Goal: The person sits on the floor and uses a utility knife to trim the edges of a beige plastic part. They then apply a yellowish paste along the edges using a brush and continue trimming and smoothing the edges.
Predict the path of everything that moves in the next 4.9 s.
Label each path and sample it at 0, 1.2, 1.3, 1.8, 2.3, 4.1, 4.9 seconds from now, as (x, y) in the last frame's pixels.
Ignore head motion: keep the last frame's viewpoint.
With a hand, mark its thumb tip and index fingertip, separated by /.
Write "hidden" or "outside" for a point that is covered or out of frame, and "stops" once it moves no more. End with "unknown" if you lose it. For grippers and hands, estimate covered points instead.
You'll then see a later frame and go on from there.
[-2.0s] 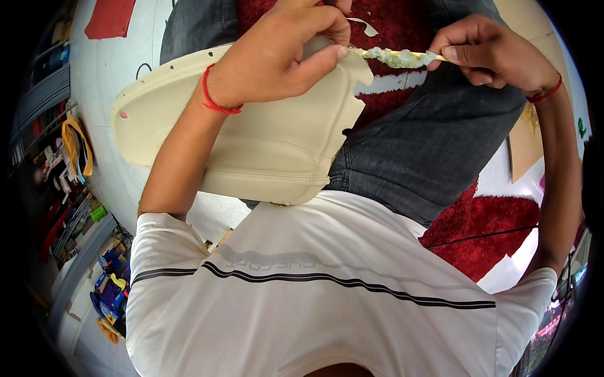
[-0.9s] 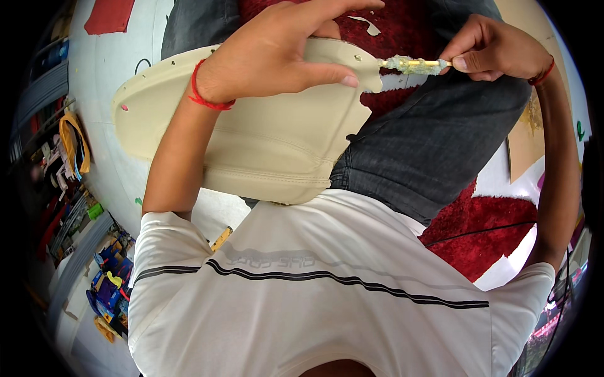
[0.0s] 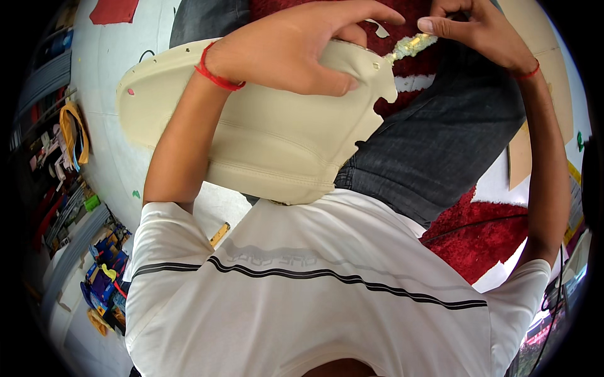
glue-caked wooden brush: (410, 46) (410, 48) (408, 50) (417, 65) (449, 27) (397, 25) (417, 7)
left hand: (351, 87)/(398, 17) (359, 78)/(392, 21) (356, 75)/(389, 20) (365, 80)/(397, 26) (369, 70)/(384, 23) (353, 77)/(360, 30) (343, 66)/(360, 42)
right hand: (417, 28)/(429, 33) (433, 36)/(451, 39) (431, 43)/(457, 52) (442, 61)/(464, 63) (485, 37)/(494, 40) (380, 81)/(376, 68) (381, 75)/(386, 54)

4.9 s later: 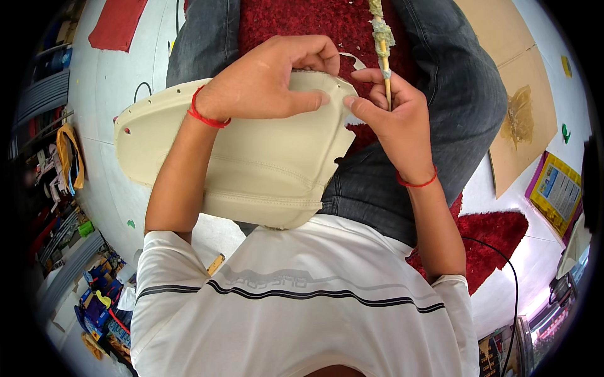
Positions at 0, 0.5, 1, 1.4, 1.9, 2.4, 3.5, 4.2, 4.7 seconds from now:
glue-caked wooden brush: (381, 34) (363, 24) (384, 52) (405, 62) (377, 73) (376, 111) (398, 114) (379, 93) (393, 110)
left hand: (315, 97)/(329, 73) (318, 94)/(329, 80) (316, 96)/(326, 89) (313, 100)/(325, 94) (314, 97)/(323, 91) (314, 97)/(326, 90) (316, 97)/(329, 91) stops
right hand: (351, 102)/(356, 81) (347, 86)/(352, 71) (356, 105)/(353, 100) (365, 107)/(362, 102) (401, 118)/(393, 107) (414, 156)/(410, 141) (448, 152)/(441, 133) (424, 132)/(417, 115) (444, 143)/(435, 128)

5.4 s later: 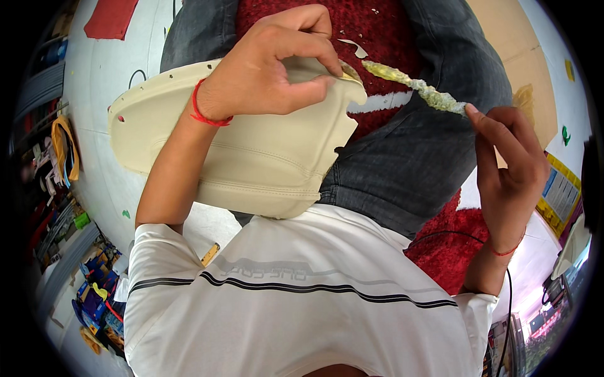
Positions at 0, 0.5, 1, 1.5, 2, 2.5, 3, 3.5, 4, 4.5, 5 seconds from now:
glue-caked wooden brush: (425, 90) (388, 91) (397, 93) (403, 58) (446, 69) (521, 79) (513, 141) (519, 145) (517, 141) (507, 125) (543, 108)
left hand: (317, 81)/(336, 71) (319, 79)/(334, 70) (317, 80)/(334, 73) (321, 76)/(342, 63) (314, 44)/(336, 35) (293, 25)/(270, 38) (301, 27)/(302, 21) (300, 27)/(303, 17) (300, 30)/(304, 21) (303, 33)/(303, 24) (312, 49)/(287, 53)
right hand: (484, 137)/(474, 115) (450, 134)/(433, 110) (438, 128)/(429, 113) (423, 113)/(421, 87) (408, 95)/(411, 114) (506, 102)/(493, 82) (508, 159)/(508, 159) (511, 160)/(507, 153) (507, 153)/(505, 152) (499, 146)/(495, 140) (538, 141)/(532, 129)

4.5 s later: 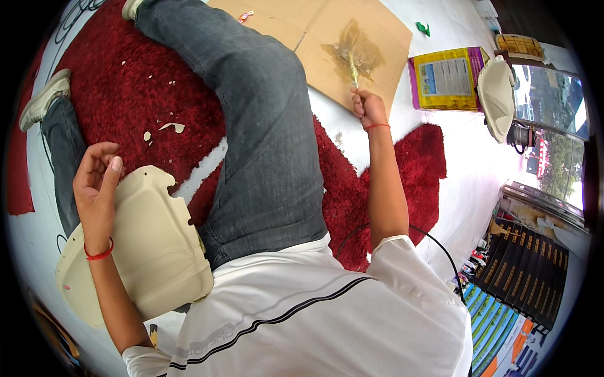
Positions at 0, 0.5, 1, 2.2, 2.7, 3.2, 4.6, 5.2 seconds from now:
beige leather-covered plastic panel: (138, 247) (138, 247) (139, 256) stops
glue-caked wooden brush: (354, 71) (358, 29) (238, 133) (198, 160) (195, 155) (205, 142) (187, 155) (189, 153)
left hand: (117, 158)/(116, 148) (126, 166)/(115, 181) (128, 178)/(131, 165) (139, 200)/(139, 190) (144, 199)/(144, 190) (150, 193)/(147, 161) (159, 202)/(150, 180) (154, 201)/(146, 181)
right hand: (360, 93)/(353, 91) (374, 61)/(359, 57) (288, 147)/(275, 138) (252, 141)/(213, 140) (255, 120)/(207, 131) (232, 107)/(219, 117) (220, 127)/(201, 138) (225, 126)/(202, 133)

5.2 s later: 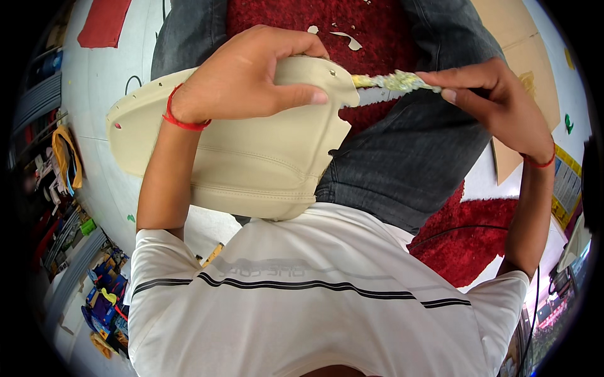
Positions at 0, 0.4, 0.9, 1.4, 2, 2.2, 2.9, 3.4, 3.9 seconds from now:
glue-caked wooden brush: (392, 82) (385, 86) (399, 87) (377, 76) (396, 90) (416, 88) (393, 83) (395, 37) (381, 23)
left hand: (317, 97)/(320, 71) (316, 85)/(329, 56) (306, 81)/(319, 77) (298, 78)/(311, 73) (298, 74)/(310, 69) (299, 73)/(311, 68) (321, 79)/(321, 62) (330, 85)/(320, 65) (310, 83)/(318, 66)
right hand: (446, 90)/(421, 77) (445, 96)/(418, 78) (467, 102)/(439, 83) (448, 97)/(418, 76) (466, 114)/(440, 95) (484, 116)/(459, 95) (446, 98)/(426, 94) (459, 58)/(441, 77) (375, 87)/(380, 75)

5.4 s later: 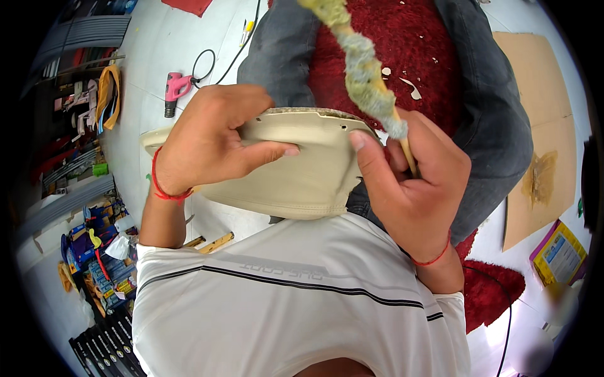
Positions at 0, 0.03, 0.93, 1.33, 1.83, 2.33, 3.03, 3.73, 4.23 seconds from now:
beige leather-covered plastic panel: (269, 170) (268, 171) (270, 176) (270, 148) (289, 140) (287, 143) stops
glue-caked wooden brush: (363, 71) (359, 71) (296, 236) (426, 114) (432, 69) (414, 56) (406, 64) (402, 73) (401, 72)
left hand: (287, 153)/(251, 126) (288, 155)/(253, 126) (290, 155)/(255, 127) (309, 121)/(277, 100) (348, 107)/(338, 98) (362, 102)/(351, 107) (369, 107)/(356, 116) stops
right hand: (362, 141)/(375, 122) (358, 141)/(373, 125) (356, 172)/(346, 157) (359, 153)/(364, 144) (377, 116)/(377, 107) (377, 111)/(386, 129) (380, 117)/(386, 127) (380, 126)/(380, 127) (378, 119)/(385, 129)

